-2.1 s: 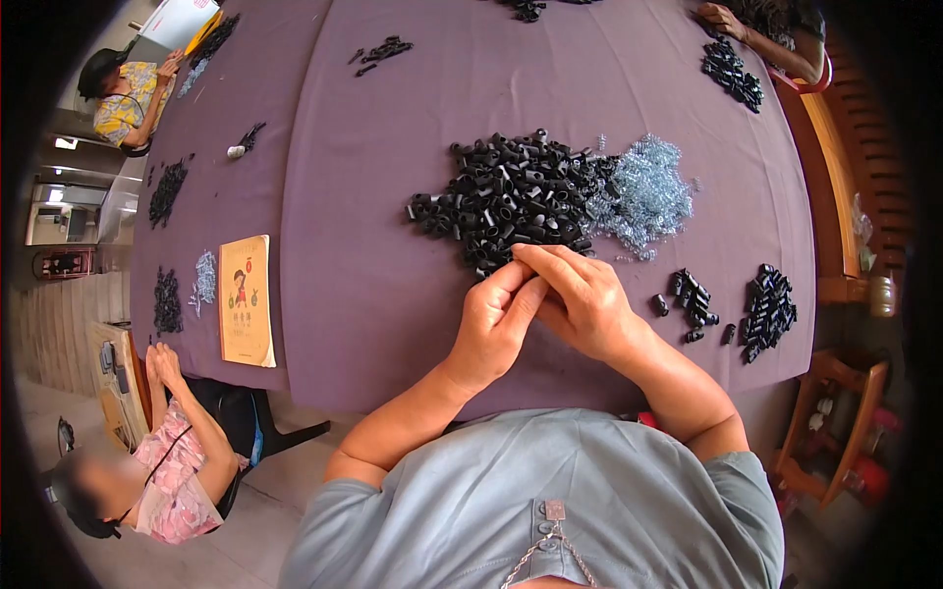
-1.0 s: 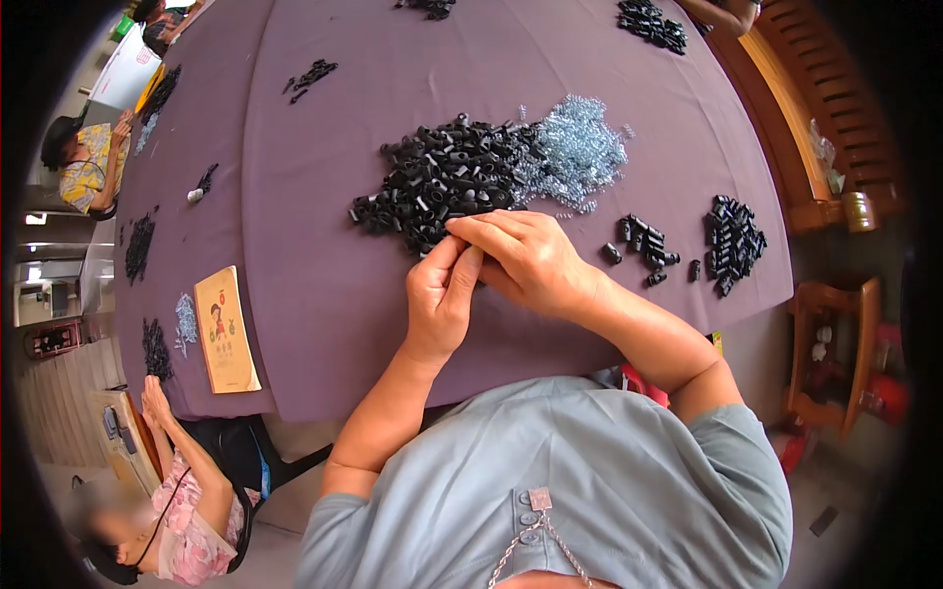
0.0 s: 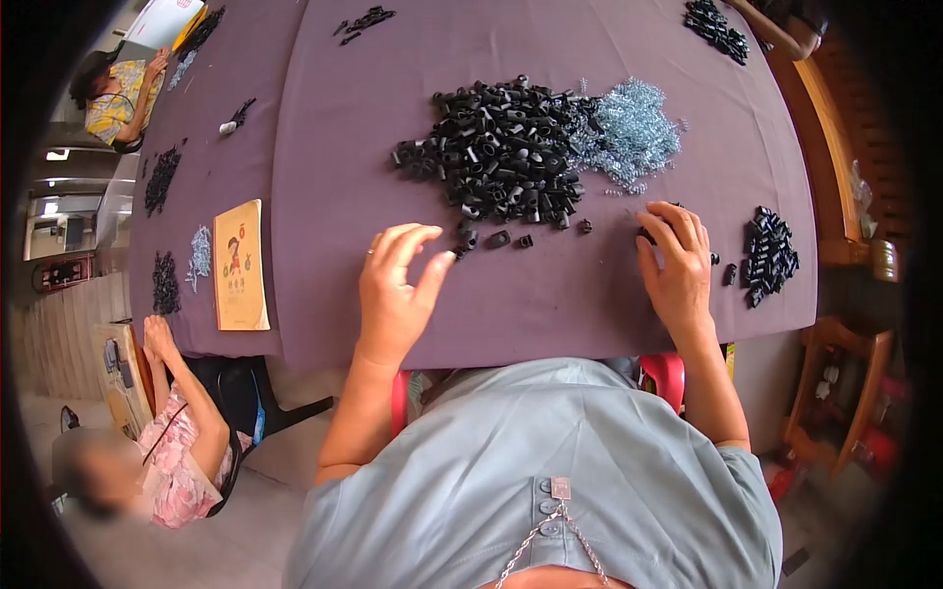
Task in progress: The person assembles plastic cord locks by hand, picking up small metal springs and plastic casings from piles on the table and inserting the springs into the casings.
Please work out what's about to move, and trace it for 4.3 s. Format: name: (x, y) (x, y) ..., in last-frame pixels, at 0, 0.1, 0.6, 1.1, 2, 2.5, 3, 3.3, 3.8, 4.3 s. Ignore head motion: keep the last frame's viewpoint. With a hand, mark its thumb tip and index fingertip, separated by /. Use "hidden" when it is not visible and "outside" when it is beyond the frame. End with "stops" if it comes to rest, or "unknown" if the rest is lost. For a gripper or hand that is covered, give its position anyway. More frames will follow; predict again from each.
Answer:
black plastic cord lock casing: (458, 250) (458, 250) (459, 246) (463, 238) (506, 231) (503, 226) (507, 233) stops
left hand: (443, 256)/(433, 232) (458, 265)/(452, 240) (461, 252)/(458, 241) (466, 245)/(461, 218) (508, 238)/(504, 227) (505, 234)/(503, 218) (508, 239)/(507, 223) stops
right hand: (646, 240)/(644, 217) (640, 241)/(636, 217) (584, 207)/(580, 186) (555, 223)/(543, 207) (610, 168)/(609, 159) (592, 230)/(594, 211) (579, 220)/(564, 211) (589, 192)/(583, 179) (588, 194)/(578, 187) (624, 186)/(625, 180)

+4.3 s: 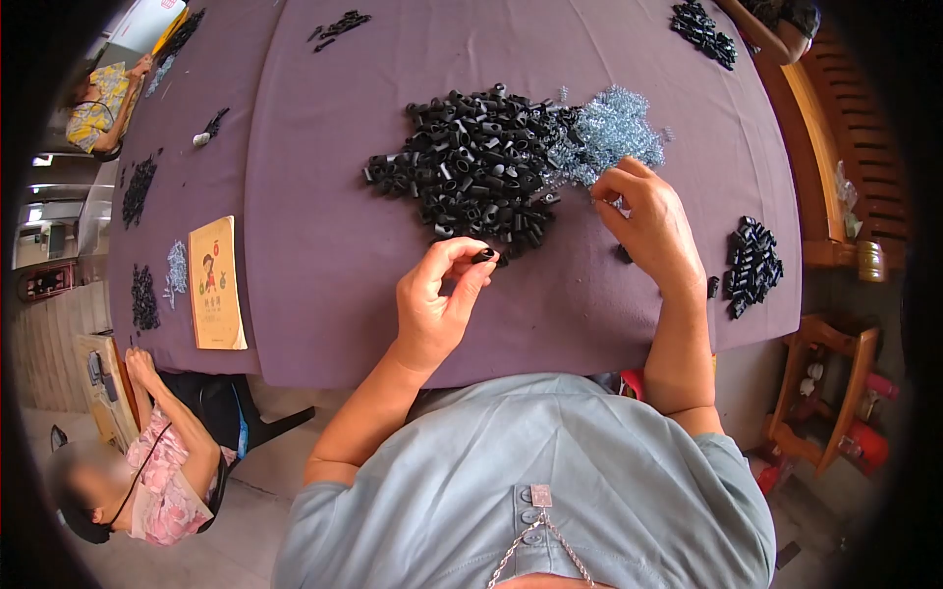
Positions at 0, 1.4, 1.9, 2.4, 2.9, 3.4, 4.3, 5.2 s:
black plastic cord lock casing: (483, 255) (502, 266) (470, 250) (406, 231) (414, 233) (471, 252) stops
black plastic cord lock plunger: hidden hidden hidden (494, 259) (493, 264) (479, 222) (485, 236) (475, 247)
small metal spring: (595, 191) (509, 255) (458, 241) (406, 228) (415, 229) hidden hidden hidden
left hand: (485, 263)/(482, 251) (499, 275)/(499, 256) (475, 254)/(478, 242) (410, 237)/(410, 224) (416, 239)/(418, 227) (470, 261)/(475, 243) stops
right hand: (605, 203)/(605, 196) (521, 259)/(514, 250) (500, 273)/(478, 243) (500, 264)/(493, 248) (503, 270)/(500, 261) (487, 228)/(472, 212) (493, 235)/(482, 230) (483, 249)/(469, 243)

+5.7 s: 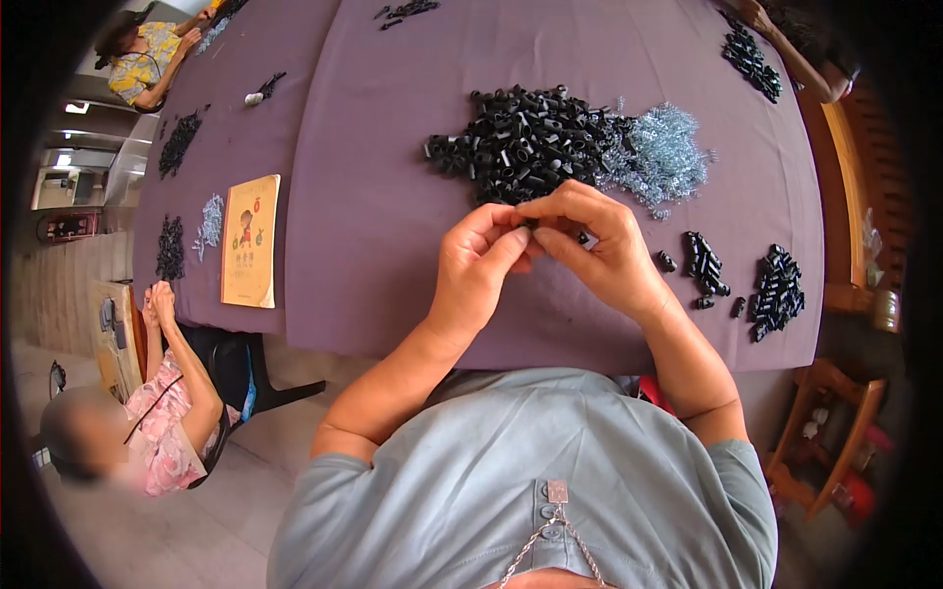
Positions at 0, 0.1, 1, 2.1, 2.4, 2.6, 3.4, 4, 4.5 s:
black plastic cord lock casing: (528, 224) (530, 213) (555, 219) (561, 224) (565, 230) (565, 233) (558, 235) (561, 226) (558, 224)
left hand: (518, 228)/(530, 219) (518, 221)/(530, 212) (552, 220)/(574, 217) (552, 229)/(579, 219) (559, 233)/(581, 224) stops
right hand: (544, 237)/(526, 211) (547, 236)/(533, 194) (541, 240)/(540, 196) (538, 243)/(535, 194) (539, 246)/(535, 196) (539, 246)/(534, 197) (536, 252)/(528, 202) (537, 245)/(531, 199) (540, 245)/(530, 193)

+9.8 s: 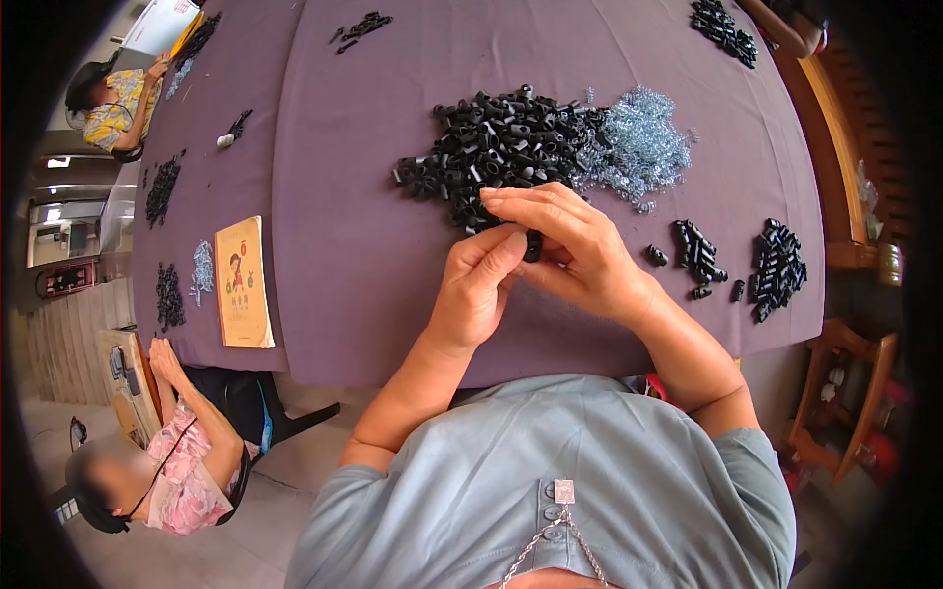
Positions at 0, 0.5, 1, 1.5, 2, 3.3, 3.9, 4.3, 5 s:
left hand: (511, 237)/(542, 230) (533, 241)/(537, 223) (520, 235)/(543, 225) (524, 230)/(546, 214) (534, 241)/(552, 221) (534, 253)/(550, 239) (526, 242)/(552, 232) stops
right hand: (518, 260)/(495, 200) (518, 256)/(502, 205) (517, 258)/(500, 204) (519, 254)/(502, 202) (523, 250)/(502, 204) (519, 263)/(499, 209) (517, 260)/(503, 206) (515, 267)/(499, 217) (520, 265)/(506, 221)

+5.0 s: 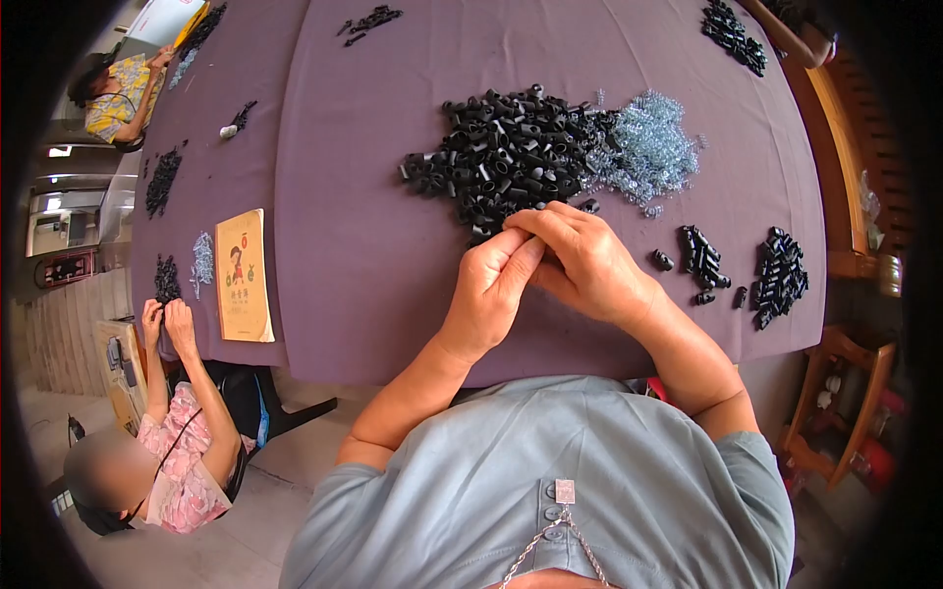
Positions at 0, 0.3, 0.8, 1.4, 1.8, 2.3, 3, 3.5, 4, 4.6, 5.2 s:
black plastic cord lock casing: hidden hidden hidden (530, 271) (574, 295) (656, 269) hidden hidden hidden hidden hidden
black plastic cord lock casing: hidden hidden hidden (549, 285) (549, 285) (549, 285) (516, 291) (496, 313) (517, 345) (584, 312) (566, 270)
left hand: (534, 240)/(554, 239) (541, 243)/(563, 234) (542, 252)/(559, 244) (478, 267)/(479, 255) (502, 286)/(502, 263) (498, 282)/(500, 260) (495, 280)/(496, 258) (485, 274)/(491, 258) (483, 279)/(495, 260) (542, 246)/(539, 230) (535, 221)/(532, 208)
right hand: (528, 267)/(516, 222) (532, 260)/(516, 217) (527, 271)/(522, 228) (512, 297)/(519, 250) (557, 307)/(566, 277) (637, 268)/(652, 244) (612, 240)/(602, 214) (591, 218)/(590, 207) (593, 229)/(584, 216) (567, 223)/(561, 219) (553, 223)/(542, 212)

